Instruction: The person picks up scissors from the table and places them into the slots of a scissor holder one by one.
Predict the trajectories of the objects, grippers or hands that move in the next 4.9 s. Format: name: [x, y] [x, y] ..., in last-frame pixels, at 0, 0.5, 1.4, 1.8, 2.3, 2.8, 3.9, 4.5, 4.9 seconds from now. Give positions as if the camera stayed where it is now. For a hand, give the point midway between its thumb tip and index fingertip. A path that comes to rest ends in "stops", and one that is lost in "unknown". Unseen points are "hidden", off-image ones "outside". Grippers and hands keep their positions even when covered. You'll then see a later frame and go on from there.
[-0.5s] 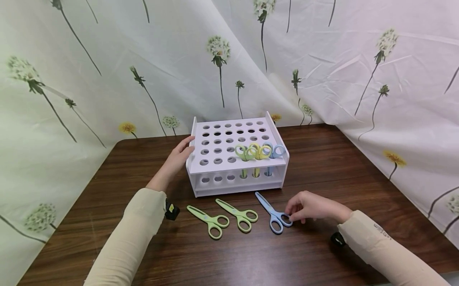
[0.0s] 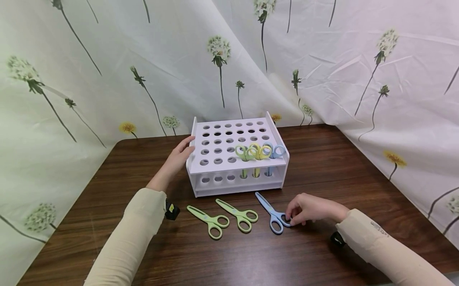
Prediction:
blue scissors: [273, 213] [273, 213] [274, 210] [272, 205] [272, 195] [274, 191] [269, 173] [265, 163] [261, 158]
right hand: [280, 223] [282, 225] [281, 221] [279, 212] [280, 200] [280, 189] [274, 165] [272, 153] [270, 147]

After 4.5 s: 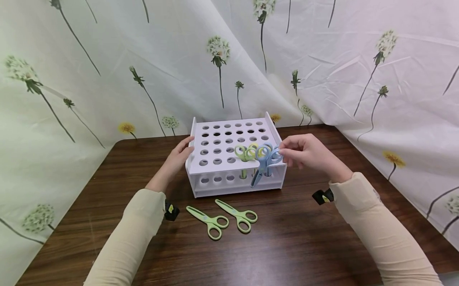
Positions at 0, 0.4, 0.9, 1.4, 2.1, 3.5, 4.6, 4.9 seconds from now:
blue scissors: [265, 164] [261, 158] [256, 153] [252, 146] [246, 142] [234, 149] [232, 155] [232, 156]
right hand: [271, 154] [269, 148] [265, 142] [259, 136] [253, 131] [233, 141] [231, 147] [230, 149]

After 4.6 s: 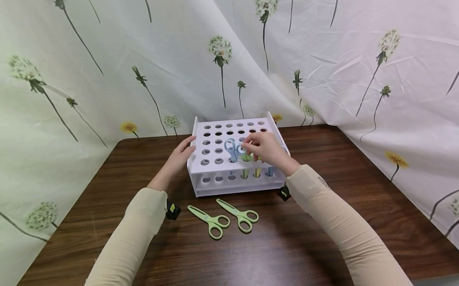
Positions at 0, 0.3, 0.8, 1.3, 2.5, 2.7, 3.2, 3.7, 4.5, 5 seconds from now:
right hand: [233, 147] [232, 148] [232, 150] [231, 152] [232, 152] [233, 152] [236, 155] [239, 160] [240, 170] [241, 178]

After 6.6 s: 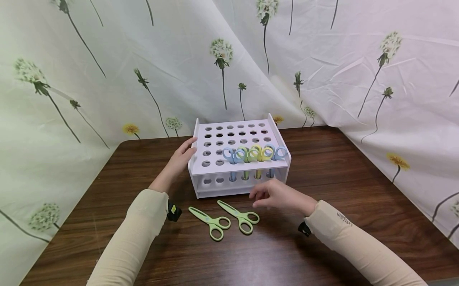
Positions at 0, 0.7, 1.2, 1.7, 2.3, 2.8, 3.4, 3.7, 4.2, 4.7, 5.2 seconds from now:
light green scissors: [240, 215] [240, 215] [240, 215] [240, 215] [239, 216] [239, 216] [237, 211] [236, 208] [237, 202] [237, 198] [236, 191]
right hand: [243, 204] [244, 211] [245, 217] [246, 219] [248, 223] [249, 223] [246, 216] [244, 210] [244, 202] [243, 196] [242, 187]

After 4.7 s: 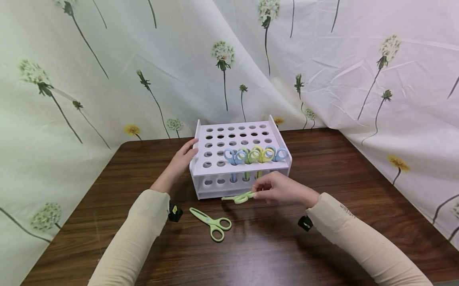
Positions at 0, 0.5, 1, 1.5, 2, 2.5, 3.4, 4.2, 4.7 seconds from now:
light green scissors: [238, 198] [237, 191] [235, 181] [234, 173] [232, 164] [232, 158] [229, 145] stops
right hand: [245, 197] [243, 188] [241, 176] [239, 165] [238, 157] [238, 150] [233, 137] [231, 136] [228, 137]

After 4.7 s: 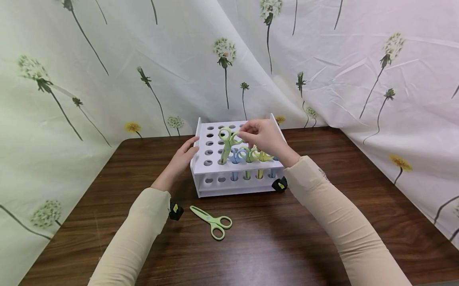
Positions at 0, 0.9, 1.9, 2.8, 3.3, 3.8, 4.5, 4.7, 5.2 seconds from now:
light green scissors: [228, 144] [224, 151] [223, 157] [221, 160] stops
right hand: [229, 136] [223, 142] [219, 148] [218, 153] [216, 154] [216, 154] [219, 150] [219, 151] [217, 155]

